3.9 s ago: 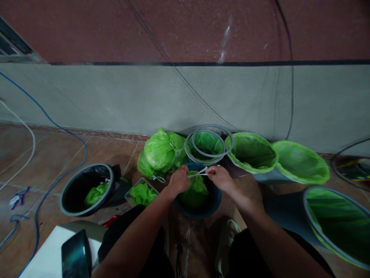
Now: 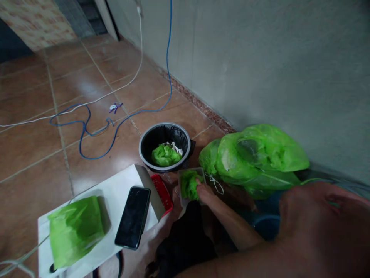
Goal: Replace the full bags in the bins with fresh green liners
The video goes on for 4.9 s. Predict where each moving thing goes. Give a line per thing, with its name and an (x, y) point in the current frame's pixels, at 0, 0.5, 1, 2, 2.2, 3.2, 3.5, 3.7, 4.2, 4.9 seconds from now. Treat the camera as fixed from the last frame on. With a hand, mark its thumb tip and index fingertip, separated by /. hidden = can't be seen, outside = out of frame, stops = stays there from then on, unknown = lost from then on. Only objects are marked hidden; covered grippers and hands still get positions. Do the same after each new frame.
fresh green bin liner: (190, 185) (197, 183) (204, 182) (307, 232) outside outside outside outside outside outside
right hand: (199, 193)/(194, 191) (204, 184)/(205, 180) (223, 174)/(226, 168) unknown

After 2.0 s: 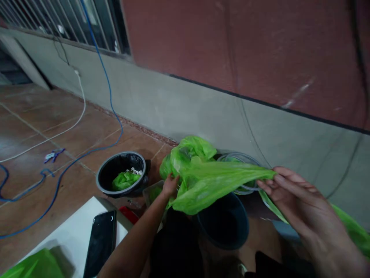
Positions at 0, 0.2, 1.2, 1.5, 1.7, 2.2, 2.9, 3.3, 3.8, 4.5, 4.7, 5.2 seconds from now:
fresh green bin liner: (211, 183) (232, 199) (263, 222) (266, 201) (263, 192) (239, 221) (253, 226) (262, 217) (276, 221) (254, 189) (260, 187) (268, 187)
left hand: (182, 171)/(181, 171) (219, 180)/(218, 176) (262, 194)/(256, 194) (250, 183)/(242, 183) (250, 179)/(242, 179) (278, 231)/(276, 236) (267, 213)/(266, 214) (244, 183)/(238, 193) (246, 183)/(247, 184) (208, 155)/(206, 151) (206, 155)/(204, 151) (210, 162)/(210, 154)
right hand: (276, 177)/(275, 170) (301, 188)/(299, 181) (297, 194)/(285, 199) (317, 196)/(308, 199) (315, 195)/(307, 196) (256, 195)/(257, 189) (268, 204)/(252, 199) (292, 197)/(284, 195) (297, 200)/(289, 198) (302, 213)/(299, 207) (316, 215)/(314, 210) (335, 212)/(338, 208)

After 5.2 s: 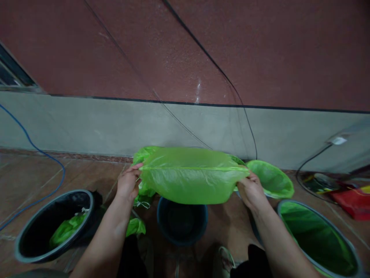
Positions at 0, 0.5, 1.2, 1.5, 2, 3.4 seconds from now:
fresh green bin liner: (191, 175) (192, 173) (204, 187) (205, 175) (199, 175) (262, 188)
left hand: (142, 173)/(142, 166) (144, 171)/(142, 165) (147, 171)/(146, 167) (149, 172)/(148, 167) (150, 172)/(150, 167) (181, 175)/(180, 168)
right hand: (232, 175)/(234, 172) (252, 174)/(246, 162) (289, 177)/(264, 156) (268, 163)/(268, 138) (238, 162)/(238, 153) (186, 181)/(178, 172)

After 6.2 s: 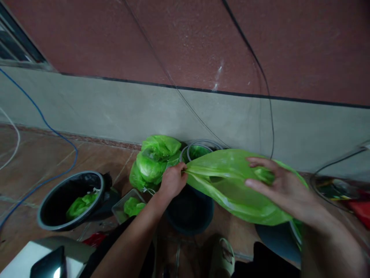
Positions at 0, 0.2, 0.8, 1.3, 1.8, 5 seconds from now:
fresh green bin liner: (243, 185) (252, 187) (247, 186) (234, 195) (220, 192) (194, 185)
left hand: (183, 174)/(187, 171) (188, 174)/(192, 171) (178, 169)/(178, 154) (195, 170)/(192, 167) (176, 156)/(178, 163) (177, 181)/(178, 177)
right hand: (244, 179)/(247, 161) (199, 198)/(203, 164) (210, 176)/(207, 174) (204, 178)/(206, 181) (220, 182)/(219, 183) (202, 170)/(203, 175)

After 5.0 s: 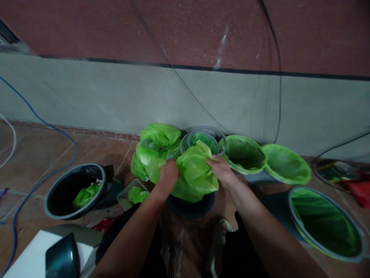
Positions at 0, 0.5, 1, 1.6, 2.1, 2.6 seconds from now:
fresh green bin liner: (195, 173) (194, 182) (193, 190) (196, 191) (197, 191) (190, 188)

